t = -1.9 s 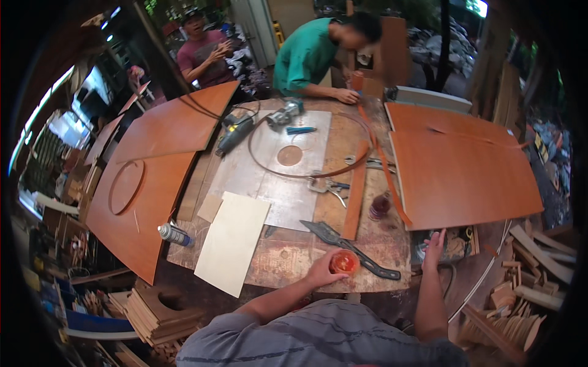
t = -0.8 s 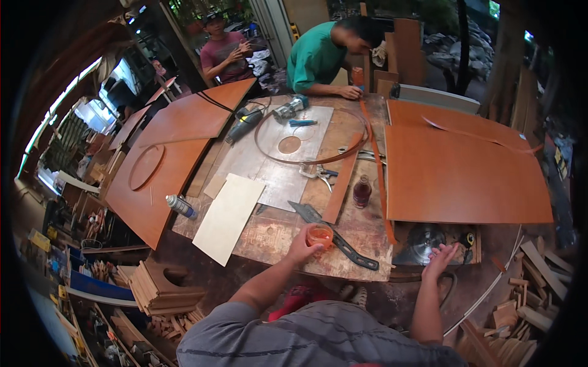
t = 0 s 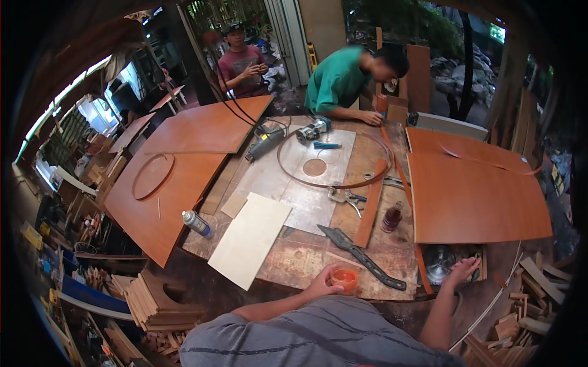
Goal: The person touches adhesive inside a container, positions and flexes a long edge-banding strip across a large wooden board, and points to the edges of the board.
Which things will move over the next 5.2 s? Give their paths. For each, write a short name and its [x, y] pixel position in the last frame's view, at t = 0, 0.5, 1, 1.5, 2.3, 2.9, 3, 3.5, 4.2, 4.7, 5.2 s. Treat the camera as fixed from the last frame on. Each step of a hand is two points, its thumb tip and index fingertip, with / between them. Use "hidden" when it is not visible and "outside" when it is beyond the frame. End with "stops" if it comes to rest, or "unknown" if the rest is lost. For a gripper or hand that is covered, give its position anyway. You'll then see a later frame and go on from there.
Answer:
small clear cup of orange adhesive: [344, 279] [359, 270] [379, 244] [377, 237] [369, 223] [367, 220] [365, 222] [361, 251] [328, 256] stops
left hand: [342, 284]/[339, 262] [352, 276]/[359, 253] [378, 262]/[373, 223] [374, 253]/[373, 218] [370, 240]/[363, 203] [370, 236]/[362, 200] [370, 239]/[361, 204] [362, 264]/[358, 235] [332, 268]/[326, 242] stops
right hand: [472, 256]/[476, 255] [446, 250]/[453, 230] [388, 273]/[391, 243] [375, 262]/[378, 223] [387, 255]/[387, 217] [397, 249]/[395, 220] [400, 252]/[400, 219] [458, 245]/[470, 214] [454, 254]/[451, 246] [454, 249]/[451, 242] [440, 243]/[443, 241]

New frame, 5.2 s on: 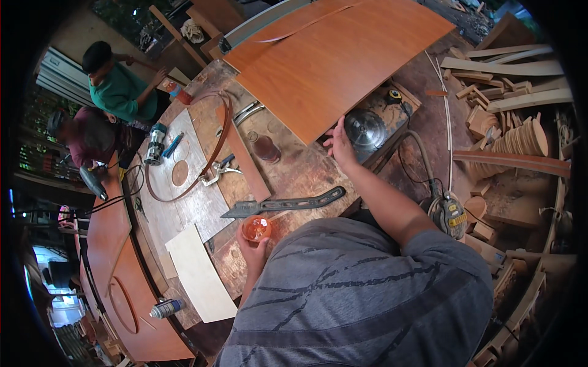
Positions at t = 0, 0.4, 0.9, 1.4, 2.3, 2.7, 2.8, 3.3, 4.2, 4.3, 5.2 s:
right hand: [337, 123]/[341, 115] [329, 134]/[336, 121] [329, 124]/[350, 110] [333, 128]/[349, 114] [320, 142]/[335, 123] [336, 126]/[348, 114] [330, 128]/[345, 115] [326, 138]/[339, 123] [333, 118]/[351, 107] [331, 123]/[346, 111] [332, 126]/[353, 108]

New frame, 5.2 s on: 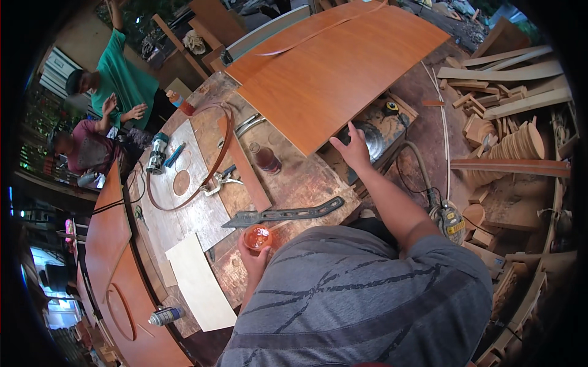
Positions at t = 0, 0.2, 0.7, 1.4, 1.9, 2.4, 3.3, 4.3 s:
small clear cup of orange adhesive: [257, 239] [257, 238] [258, 238] [255, 239] [257, 238] [265, 213] [257, 205] [253, 203]
right hand: [331, 138]/[351, 120] [329, 135]/[351, 118] [334, 135]/[357, 120] [338, 129]/[356, 119] [337, 134]/[357, 116] [293, 224]/[268, 196] [286, 222]/[257, 193] [299, 205]/[273, 175]

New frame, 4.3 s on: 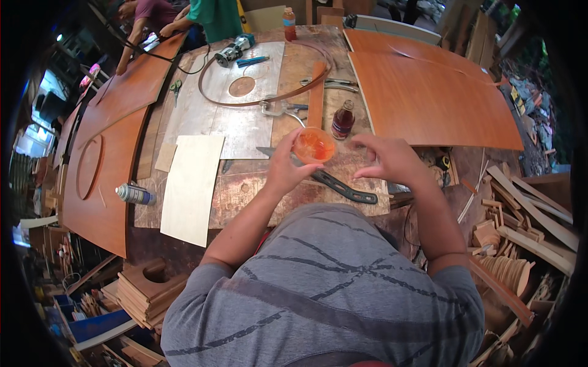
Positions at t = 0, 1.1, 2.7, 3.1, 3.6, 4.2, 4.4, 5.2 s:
small clear cup of orange adhesive: [314, 146] [300, 184] stops
left hand: [322, 166]/[302, 126] [305, 197]/[295, 167] stops
right hand: [360, 176]/[356, 136] [405, 154]/[398, 147] [389, 146]/[403, 144] [381, 149]/[395, 145] [372, 152]/[388, 145] [388, 150]/[398, 147] [384, 150]/[396, 146] [362, 159]/[374, 146]

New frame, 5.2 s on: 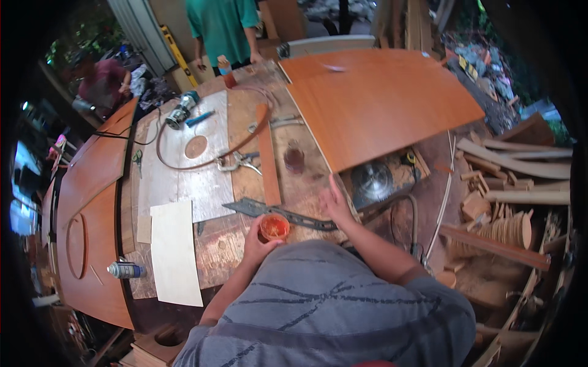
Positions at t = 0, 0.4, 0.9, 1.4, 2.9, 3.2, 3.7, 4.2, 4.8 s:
small clear cup of orange adhesive: [274, 228] [278, 228] [277, 227] [280, 211] [267, 195] [268, 193] [270, 198] [281, 202] [279, 220]
left hand: [282, 240]/[265, 214] [285, 239]/[267, 214] [285, 236]/[267, 212] [286, 226]/[266, 194] [277, 214]/[250, 176] [276, 213]/[250, 178] [278, 213]/[254, 181] [289, 219]/[268, 185] [287, 232]/[264, 205]
right hand: [324, 189]/[334, 173] [345, 175]/[357, 168] [302, 225]/[296, 198] [294, 231]/[275, 204] [277, 205]/[260, 187] [280, 203]/[262, 189] [279, 207]/[264, 194] [290, 212]/[274, 198] [288, 228]/[274, 216]

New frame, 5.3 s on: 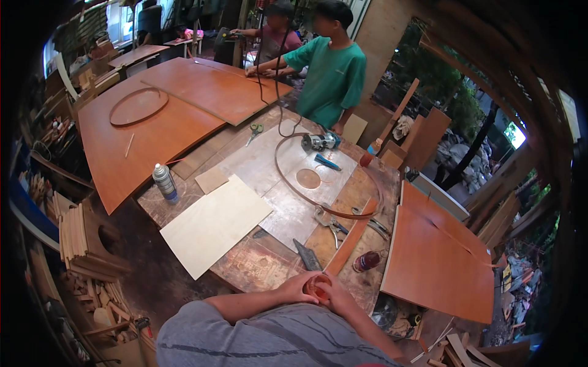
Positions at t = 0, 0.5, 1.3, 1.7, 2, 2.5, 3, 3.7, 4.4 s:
small clear cup of orange adhesive: [319, 288] [319, 288] [321, 288] [320, 288] [320, 288] [321, 288] [320, 288] [318, 289] [336, 270]
right hand: [319, 296]/[318, 282] [318, 298]/[318, 283] [320, 296]/[320, 283] [318, 299]/[317, 283] [318, 298]/[317, 283] [319, 298]/[320, 282] [319, 297]/[319, 281] [317, 298]/[317, 282] [336, 281]/[345, 263]

